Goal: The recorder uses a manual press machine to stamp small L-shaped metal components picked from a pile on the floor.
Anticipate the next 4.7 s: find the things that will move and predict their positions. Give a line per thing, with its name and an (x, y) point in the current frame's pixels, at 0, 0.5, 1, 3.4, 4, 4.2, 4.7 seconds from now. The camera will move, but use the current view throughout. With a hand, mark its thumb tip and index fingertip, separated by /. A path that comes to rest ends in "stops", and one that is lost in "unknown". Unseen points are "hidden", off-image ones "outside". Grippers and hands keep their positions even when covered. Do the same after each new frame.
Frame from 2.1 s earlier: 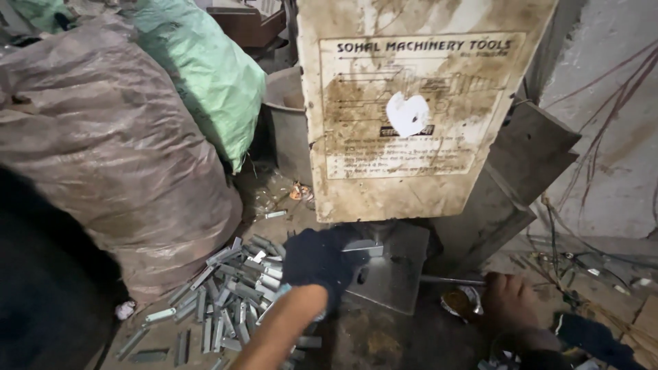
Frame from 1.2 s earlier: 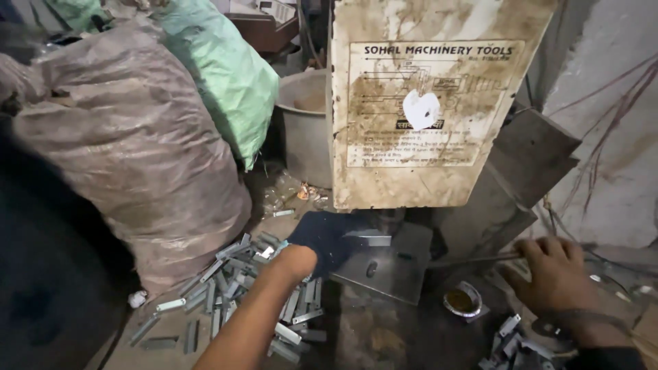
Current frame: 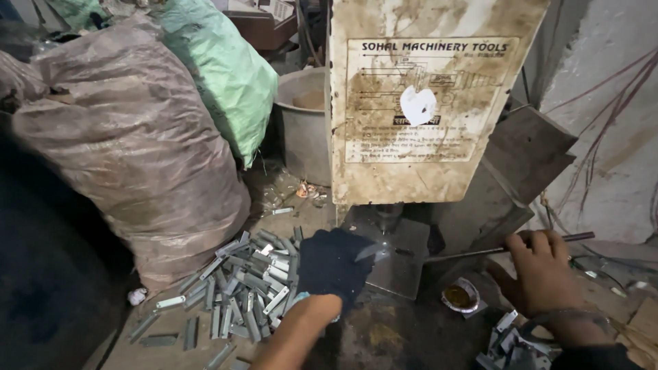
steel press lever rod: (506, 249) (488, 272) (469, 275) (507, 239) (507, 239) (505, 237) (482, 264)
small L-shaped metal piece: (371, 252) (372, 239) (368, 234) hidden hidden hidden hidden
left hand: (373, 266)/(370, 245) (369, 245)/(365, 230) (361, 234)/(357, 214) (322, 325)/(353, 308) (370, 257)/(360, 235) (372, 254)/(366, 233) (356, 237)/(359, 219)
right hand: (489, 270)/(507, 240) (487, 294)/(498, 266) (472, 294)/(483, 273) outside/(456, 369) (458, 254)/(456, 246) (467, 243)/(476, 234) (469, 285)/(482, 255)

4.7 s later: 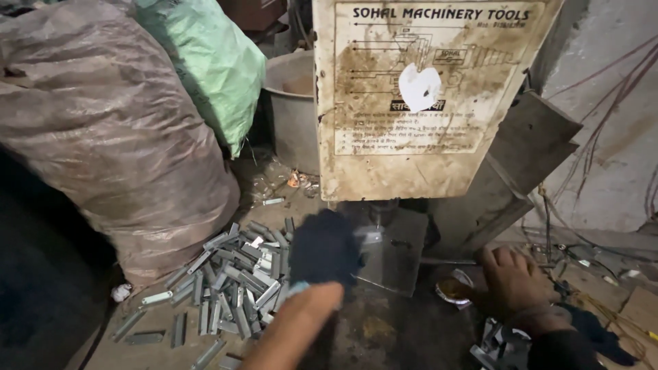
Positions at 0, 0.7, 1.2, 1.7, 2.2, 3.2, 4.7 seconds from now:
steel press lever rod: (481, 263) (452, 282) (496, 257) (506, 252) (506, 250) (484, 268) (455, 281)
left hand: (351, 238)/(355, 218) (352, 233)/(358, 213) (348, 235)/(362, 217) (363, 256)/(363, 246) (362, 254)/(360, 232) (365, 257)/(358, 235) (357, 246)/(352, 225)
right hand: (468, 284)/(481, 253) (442, 311)/(459, 271) (484, 281)/(495, 252) (478, 277)/(490, 241) (480, 274)/(490, 237) (469, 290)/(486, 258) (461, 300)/(467, 277)

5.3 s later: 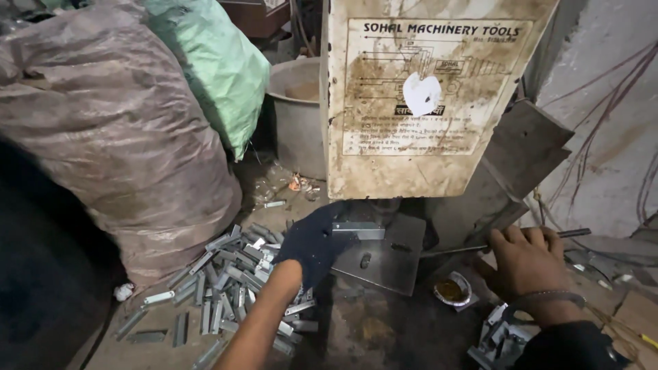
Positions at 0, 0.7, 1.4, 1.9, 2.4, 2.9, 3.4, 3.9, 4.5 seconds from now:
steel press lever rod: (500, 245) (501, 245) (479, 268) (456, 272) (473, 257) (496, 246) (495, 249) (498, 241) (500, 244)
small L-shaped metal piece: (360, 230) (359, 242) (366, 234) (371, 233) (365, 229) (363, 230) (373, 234) (375, 251) (368, 250)
left hand: (353, 241)/(345, 205) (367, 252)/(356, 205) (368, 246)/(355, 212) (372, 239)/(361, 210) (371, 240)/(359, 215) (363, 242)/(353, 224) (368, 242)/(352, 229) (363, 243)/(353, 242) (372, 261)/(359, 240)
right hand: (476, 264)/(492, 240) (477, 267)/(491, 241) (471, 299)/(485, 264) (466, 274)/(477, 260) (477, 260)/(488, 240) (474, 268)/(491, 241) (477, 272)/(489, 243) (471, 266)/(482, 234) (471, 270)/(482, 242)

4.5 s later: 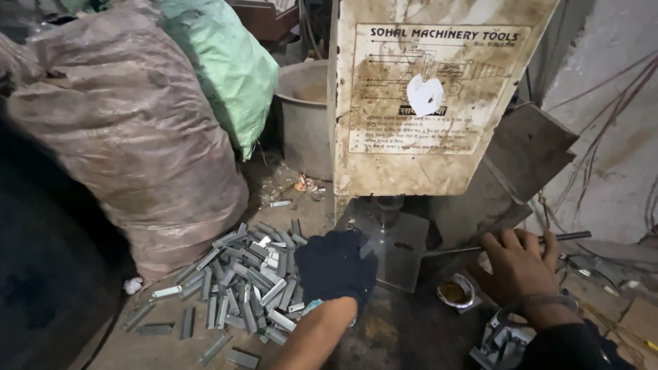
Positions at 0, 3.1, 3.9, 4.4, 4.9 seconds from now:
steel press lever rod: (502, 245) (508, 235) (508, 238) (484, 268) (459, 282)
small L-shaped metal piece: hidden hidden (377, 238) (369, 230) (365, 228)
left hand: (374, 258)/(361, 238) (308, 286)/(313, 284) (361, 248)/(362, 236) (353, 229)/(355, 217) (348, 226)/(354, 209)

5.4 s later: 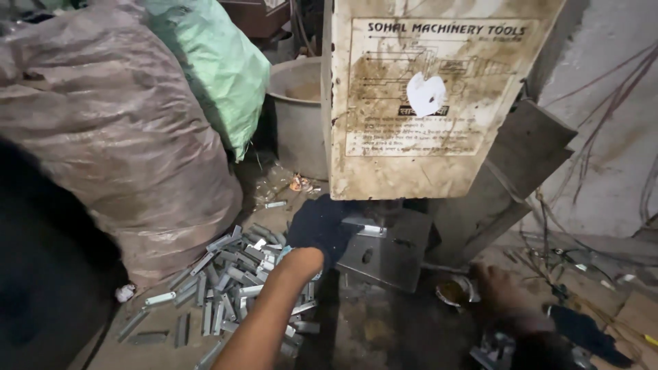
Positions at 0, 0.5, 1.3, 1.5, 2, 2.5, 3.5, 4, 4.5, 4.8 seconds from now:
steel press lever rod: (465, 270) (494, 244) (496, 241) (488, 251) (467, 275) (452, 276) (500, 244) (500, 243) (486, 266) (470, 270)
small L-shaped metal piece: (366, 226) (373, 234) (379, 240) (376, 234) (372, 232) (377, 229) (363, 234) (357, 239) (379, 234) (366, 228)
left hand: (355, 228)/(351, 207) (362, 242)/(363, 224) (368, 249)/(365, 229) (370, 247)/(366, 226) (363, 235)/(365, 212) (357, 241)/(354, 226) (361, 244)/(348, 206) (365, 243)/(343, 197) (380, 243)/(372, 204) (368, 238)/(355, 217)
right hand: (466, 301)/(473, 268) (480, 274)/(492, 236) (479, 271)/(493, 233) (482, 278)/(489, 245) (474, 282)/(478, 268) (449, 290)/(461, 270) (486, 268)/(497, 236) (484, 270)/(497, 235) (469, 295)/(487, 258) (464, 294)/(478, 265)

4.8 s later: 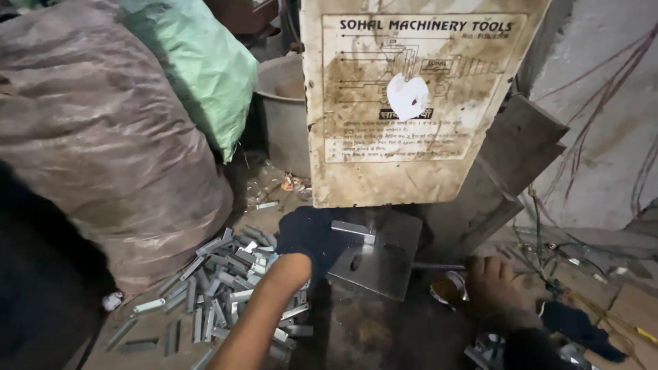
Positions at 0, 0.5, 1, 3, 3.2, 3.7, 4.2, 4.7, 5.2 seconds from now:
steel press lever rod: (465, 268) (449, 275) (499, 242) (496, 245) (466, 260) (436, 278) (460, 261) (496, 247) (497, 246)
small L-shaped metal piece: (355, 231) (360, 239) (357, 233) (368, 250) (370, 242) (353, 239) (351, 256) (347, 257) (354, 248)
left hand: (356, 241)/(344, 220) (360, 250)/(348, 230) (362, 246)/(344, 227) outside/(339, 357) (332, 363)/(336, 347) (327, 240)/(331, 233) (327, 249)/(328, 234) (326, 237)/(323, 228) (352, 261)/(349, 244)
right hand: (458, 293)/(472, 264) (444, 290)/(455, 269) (478, 263)/(493, 238) (464, 265)/(464, 243) (456, 276)/(463, 249) (437, 296)/(445, 273) (459, 273)/(464, 256) (468, 268)/(479, 235) (471, 270)/(479, 240)

